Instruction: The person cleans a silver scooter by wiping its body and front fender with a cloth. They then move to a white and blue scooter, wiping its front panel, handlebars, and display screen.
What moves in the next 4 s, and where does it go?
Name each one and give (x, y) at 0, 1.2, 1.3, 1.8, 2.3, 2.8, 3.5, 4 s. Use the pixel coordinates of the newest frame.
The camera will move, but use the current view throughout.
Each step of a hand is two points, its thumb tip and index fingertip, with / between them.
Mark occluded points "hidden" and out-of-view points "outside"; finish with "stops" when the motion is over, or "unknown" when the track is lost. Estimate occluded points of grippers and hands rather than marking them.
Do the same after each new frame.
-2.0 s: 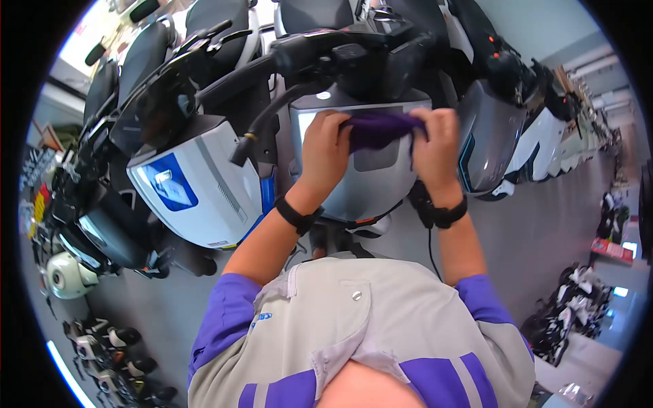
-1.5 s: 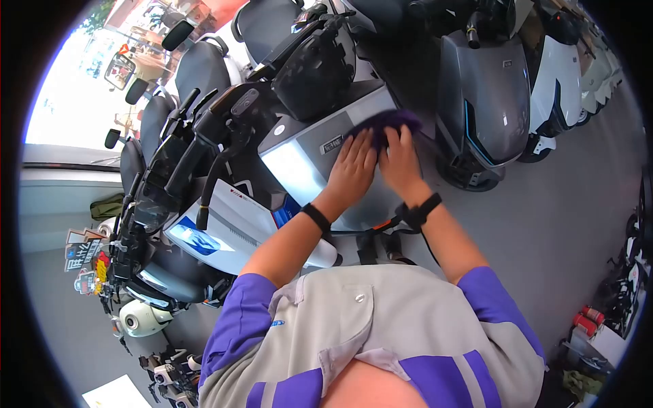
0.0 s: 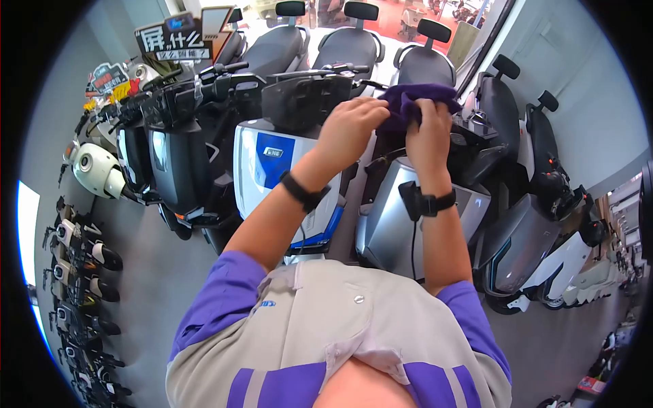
purple cleaning cloth: (416, 103) (313, 156) (315, 151) (296, 145) (241, 127) (273, 152) (303, 101) (326, 108)
left hand: (367, 124)/(385, 114) (290, 188)/(293, 164) (292, 184)/(294, 159) (277, 172)/(284, 154) (234, 135)/(241, 119) (256, 159)/(264, 151) (280, 121)/(290, 107) (308, 126)/(314, 117)
right hand: (414, 116)/(416, 105) (309, 178)/(307, 158) (310, 171)/(309, 151) (299, 157)/(298, 136) (241, 135)/(243, 120) (282, 168)/(279, 155) (306, 118)/(308, 101) (325, 118)/(332, 106)

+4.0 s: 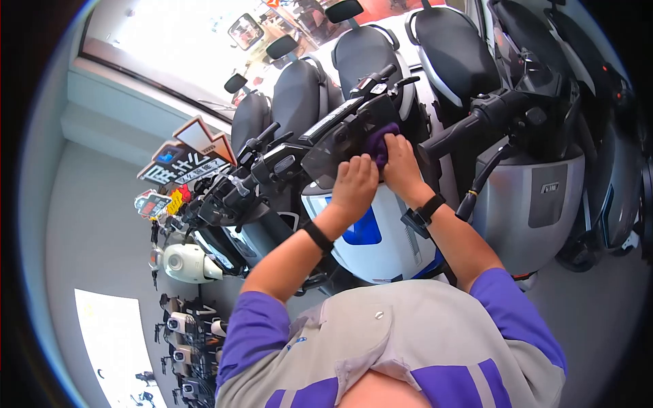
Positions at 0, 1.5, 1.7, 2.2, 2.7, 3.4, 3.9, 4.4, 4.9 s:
purple cleaning cloth: (379, 144) (249, 185) (253, 181) (229, 209) (265, 198) (355, 207) (364, 205) (399, 202) (389, 192)
left hand: (370, 175)/(372, 163) (273, 213)/(263, 204) (275, 218)/(267, 207) (252, 234)/(245, 229) (281, 229)/(279, 222) (344, 228)/(340, 215) (355, 233)/(347, 211) (376, 240)/(377, 221) (384, 226)/(376, 206)
right hand: (384, 155)/(384, 137) (251, 178)/(249, 168) (265, 188)/(254, 179) (234, 206)/(223, 204) (281, 209)/(265, 203) (373, 223)/(360, 204) (368, 209)/(366, 189) (392, 217)/(399, 195) (391, 211)/(388, 191)

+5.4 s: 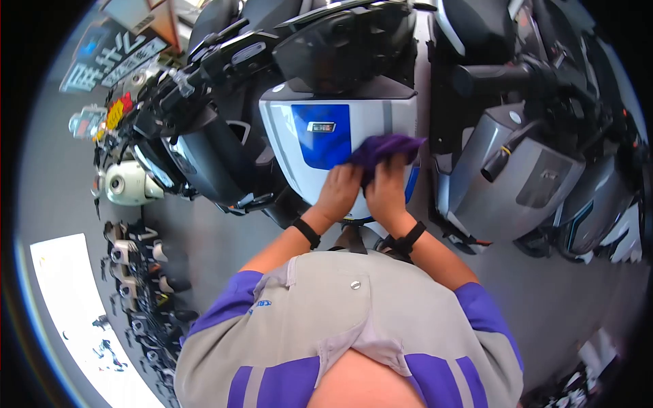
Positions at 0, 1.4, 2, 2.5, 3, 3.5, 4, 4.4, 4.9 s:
purple cleaning cloth: (382, 152) (270, 108) (281, 154) (269, 114) (294, 139) (350, 191) (386, 197) (409, 165) (401, 200)
left hand: (354, 181)/(359, 164) (279, 126)/(274, 116) (297, 168)/(290, 152) (271, 130)/(266, 112) (301, 159)/(288, 135) (343, 208)/(354, 194) (370, 215)/(384, 203) (405, 196)/(414, 179) (371, 208)/(384, 202)
right hand: (371, 174)/(379, 148) (277, 131)/(274, 117) (276, 173)/(271, 162) (282, 148)/(277, 135) (323, 175)/(316, 163) (352, 212)/(361, 202) (388, 205)/(405, 197) (410, 156)/(408, 147) (399, 196)/(410, 183)

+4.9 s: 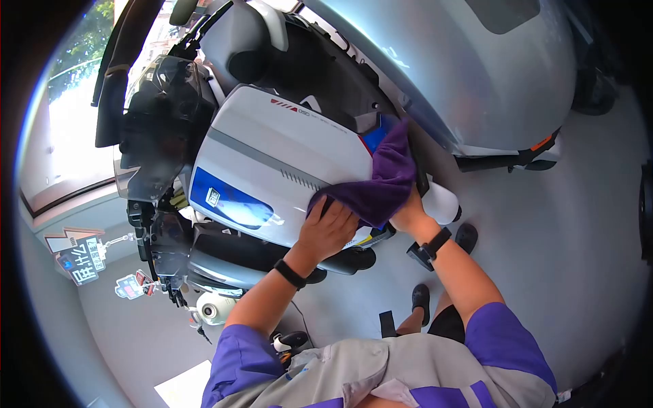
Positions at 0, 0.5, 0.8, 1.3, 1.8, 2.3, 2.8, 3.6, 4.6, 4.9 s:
purple cleaning cloth: (380, 186) (369, 164) (371, 232) (284, 223) (232, 221) (320, 240) (270, 232) (339, 238) (393, 233) (372, 240)
left hand: (352, 223)/(358, 206) (365, 213)/(371, 192) (327, 256)/(341, 250) (294, 241)/(282, 231) (259, 235)/(247, 232) (345, 243)/(340, 232) (290, 242)/(273, 233) (335, 247)/(320, 244) (386, 238)/(380, 236) (374, 238)/(360, 235)
right hand: (374, 184)/(374, 157) (361, 163)/(361, 133) (348, 236)/(360, 213) (279, 229)/(275, 214) (241, 229)/(232, 219) (322, 258)/(310, 253) (284, 240)/(274, 235) (363, 237)/(356, 233) (399, 230)/(393, 225) (379, 243)/(368, 245)

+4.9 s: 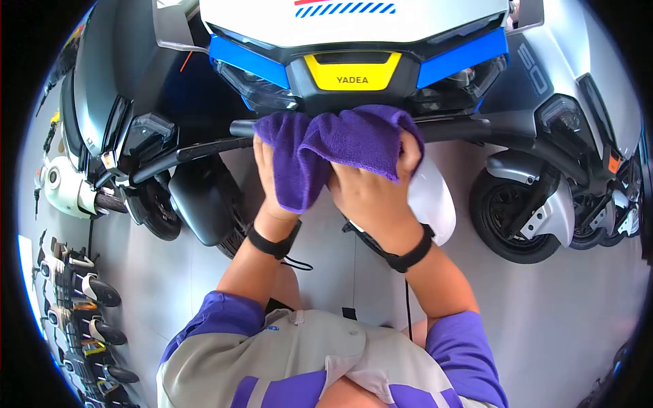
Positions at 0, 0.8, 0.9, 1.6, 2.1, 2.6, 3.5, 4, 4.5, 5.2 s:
purple cleaning cloth: (332, 148) (334, 156) (328, 156) (407, 204) (401, 204) (402, 209) (418, 196) (423, 174) (420, 215) (376, 172)
left hand: (329, 157)/(316, 124) (328, 167)/(316, 129) (324, 170)/(308, 130) (396, 236)/(397, 204) (380, 235)/(385, 211) (381, 244)/(387, 225) (402, 235)/(402, 203) (419, 187)/(410, 158) (390, 230)/(403, 216) (353, 188)/(356, 176)
right hand: (340, 166)/(328, 139) (354, 170)/(331, 143) (344, 165)/(324, 139) (410, 214)/(419, 201) (396, 226)/(396, 210) (404, 213)/(413, 186) (417, 223)/(428, 194) (424, 168)/(427, 153) (415, 242)/(436, 208) (399, 173)/(396, 147)

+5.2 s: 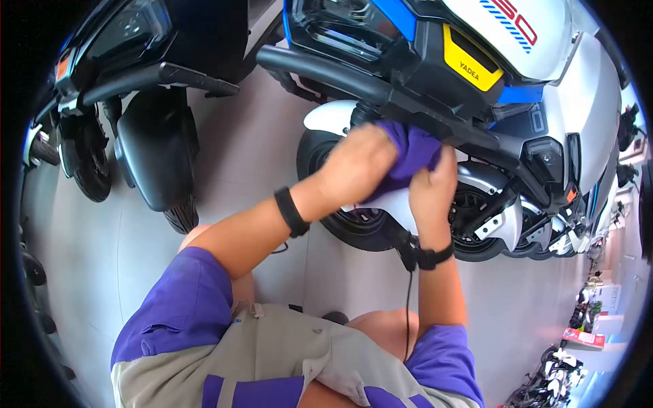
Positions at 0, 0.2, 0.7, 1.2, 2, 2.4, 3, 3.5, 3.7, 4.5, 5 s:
purple cleaning cloth: (407, 153) (352, 130) (456, 182) (482, 142) (420, 115) (272, 19) (451, 150) (490, 148) (499, 148) (472, 84) (466, 82)
left hand: (384, 163)/(393, 152) (341, 149)/(345, 126) (413, 203)/(430, 185) (462, 173)/(479, 155) (364, 136)/(378, 104) (244, 46)/(246, 24) (415, 183)/(447, 161) (471, 190)/(486, 176) (479, 194)/(491, 183) (415, 124)/(444, 97) (422, 114)/(445, 85)
right hand: (422, 160)/(429, 135) (364, 145)/(369, 119) (461, 186)/(476, 175) (474, 139)/(489, 128) (420, 117)/(442, 97) (284, 47)/(282, 32) (468, 163)/(480, 141) (491, 133)/(493, 120) (510, 135)/(514, 124) (478, 94)/(496, 72) (483, 78)/(493, 51)

